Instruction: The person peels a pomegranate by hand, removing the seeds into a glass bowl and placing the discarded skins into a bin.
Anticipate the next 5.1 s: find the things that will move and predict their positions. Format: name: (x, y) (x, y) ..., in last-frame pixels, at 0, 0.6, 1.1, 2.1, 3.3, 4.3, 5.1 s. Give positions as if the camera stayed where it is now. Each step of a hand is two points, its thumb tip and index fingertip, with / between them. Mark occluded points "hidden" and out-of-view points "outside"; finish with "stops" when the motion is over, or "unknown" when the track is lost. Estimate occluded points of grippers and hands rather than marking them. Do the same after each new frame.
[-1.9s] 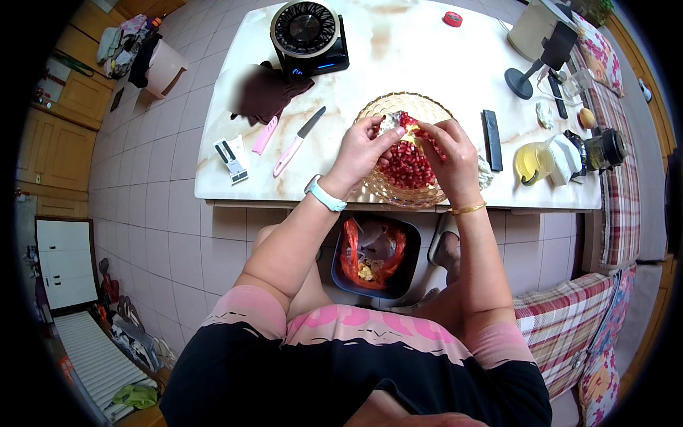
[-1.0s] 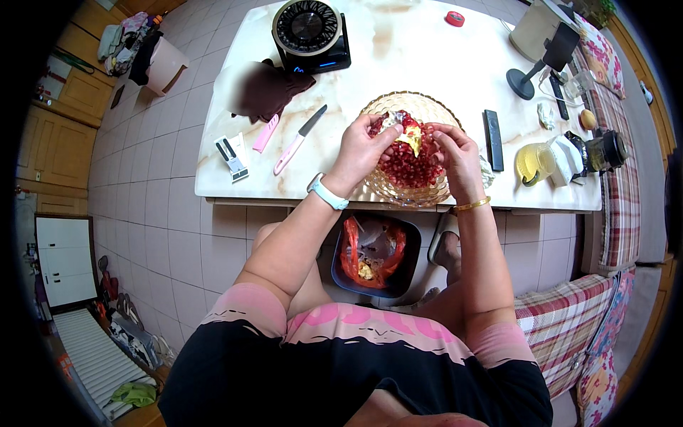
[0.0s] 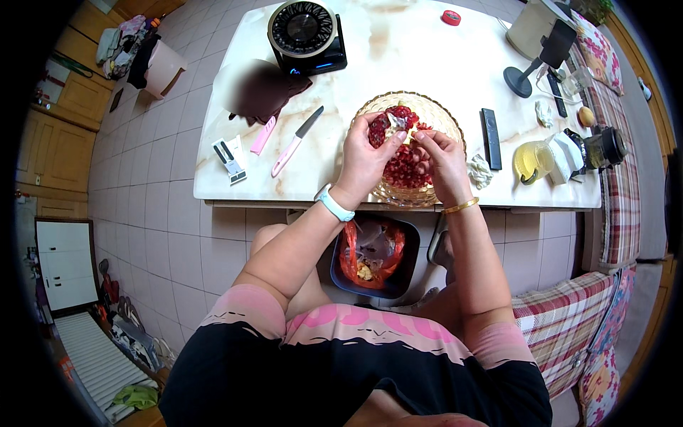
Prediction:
pomegranate section with yellow pith: (393, 125) (395, 125) (397, 129) (388, 120) (379, 108) (417, 139) (417, 139)
left hand: (402, 135)/(386, 117) (402, 133)/(390, 119) (406, 142)/(387, 115) (396, 129)/(380, 110) (381, 114)/(371, 104) (411, 153)/(406, 117) (415, 150)/(411, 123)
right hand: (418, 133)/(414, 138) (415, 133)/(416, 136) (418, 136)/(417, 138) (429, 133)/(426, 131) (378, 245)/(377, 241) (444, 127)/(434, 128) (438, 128)/(427, 128)

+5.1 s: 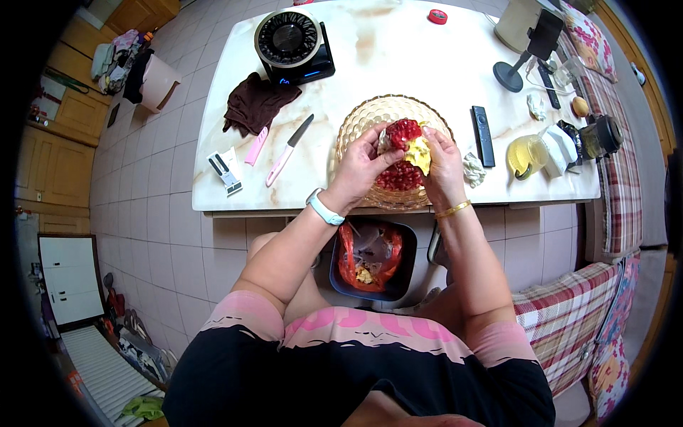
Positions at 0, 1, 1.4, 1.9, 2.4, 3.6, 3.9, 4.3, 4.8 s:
pomegranate section with yellow pith: (406, 142) (396, 133) (398, 135) (461, 116) (459, 119) (389, 138) stops
left hand: (403, 153)/(399, 126) (398, 144)/(390, 123) (395, 140)/(395, 126) (352, 115)/(391, 122) (389, 145)/(399, 135) (399, 148)/(376, 124) (398, 152)/(378, 127) (394, 151)/(376, 131) (393, 149)/(373, 129)
right hand: (425, 129)/(415, 130) (417, 136)/(415, 131) (422, 138)/(420, 133) (486, 123)/(474, 108) (483, 124)/(472, 112) (415, 132)/(415, 115) (411, 133)/(407, 121) (413, 129)/(404, 126) (421, 125)/(405, 125)

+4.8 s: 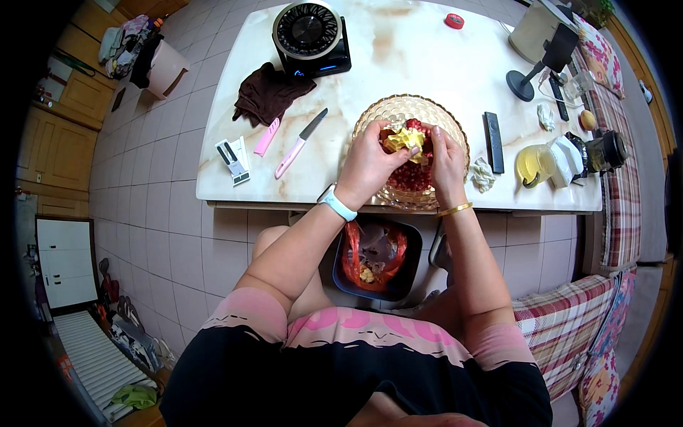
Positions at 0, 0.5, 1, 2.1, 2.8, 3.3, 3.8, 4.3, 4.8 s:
left hand: (406, 149)/(388, 128) (411, 150)/(391, 126) (411, 153)/(392, 127) (412, 154)/(393, 128) (410, 152)/(393, 127) (408, 152)/(393, 127) (413, 149)/(394, 129) (413, 150)/(395, 127) (400, 155)/(396, 115)

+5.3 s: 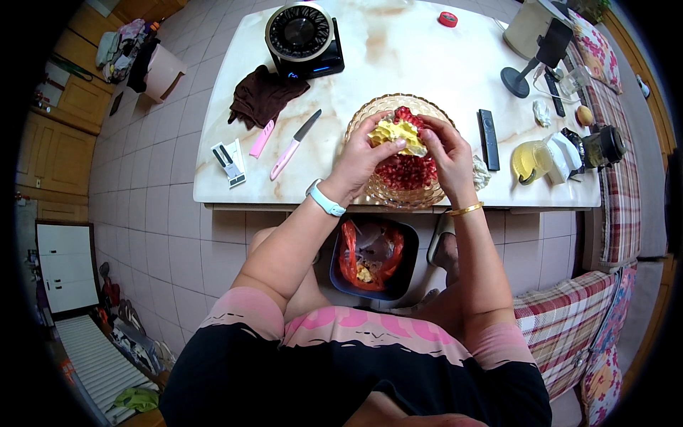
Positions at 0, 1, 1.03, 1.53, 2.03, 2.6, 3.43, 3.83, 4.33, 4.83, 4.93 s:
right hand: (424, 131)/(422, 119) (412, 143)/(415, 117) (412, 143)/(414, 117) (416, 136)/(413, 118) (428, 130)/(417, 120) (426, 129)/(421, 121) (412, 146)/(407, 135) (409, 150)/(404, 138) (409, 152)/(400, 139) (412, 148)/(407, 137) (413, 146)/(410, 136)

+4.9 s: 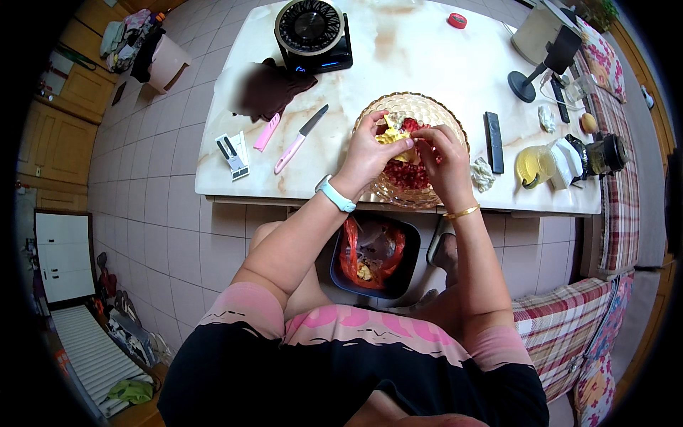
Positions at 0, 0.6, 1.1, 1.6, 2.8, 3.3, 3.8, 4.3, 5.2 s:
pomegranate section with yellow pith: (397, 136) (392, 127) (400, 129) (401, 130) (407, 135) (409, 144) (408, 141) (406, 133) (411, 136)
left hand: (410, 141)/(389, 113) (402, 129)/(380, 104) (403, 135)/(386, 104) (412, 139)/(394, 107) (415, 148)/(402, 104) (415, 159)/(410, 116) (413, 155)/(411, 116) (410, 142)/(399, 106) (411, 138)/(406, 125)
right hand: (421, 145)/(419, 135) (413, 148)/(419, 138) (431, 133)/(432, 126) (420, 136)/(425, 125) (428, 134)/(431, 122) (435, 134)/(433, 129) (438, 132)/(439, 120) (422, 136)/(427, 117) (419, 141)/(426, 118)

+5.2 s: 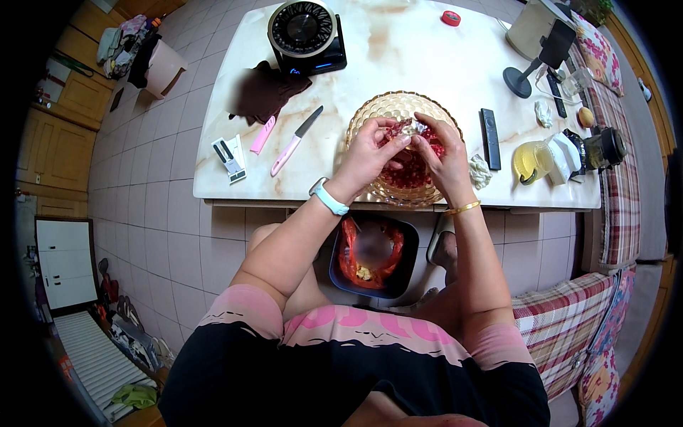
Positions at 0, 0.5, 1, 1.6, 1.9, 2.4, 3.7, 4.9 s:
pomegranate section with yellow pith: (404, 135) (405, 135) (403, 132) (401, 131) (400, 130) (392, 126) (337, 121) (337, 121)
small chunk of red pomegranate: hidden hidden hidden (422, 120) (427, 121) (451, 116) (404, 129) (393, 135)
left hand: (405, 137)/(399, 124) (406, 133)/(404, 123) (405, 130)/(403, 117) (401, 130)/(393, 110) (398, 129)/(394, 108) (374, 111)/(378, 101) (390, 135)/(394, 126) (401, 144)/(387, 126)
right hand: (413, 139)/(419, 116) (416, 136)/(417, 117) (431, 126)/(427, 110) (438, 127)/(424, 114) (445, 126)/(429, 119) (449, 122)/(448, 111) (401, 147)/(410, 116) (417, 139)/(421, 139)

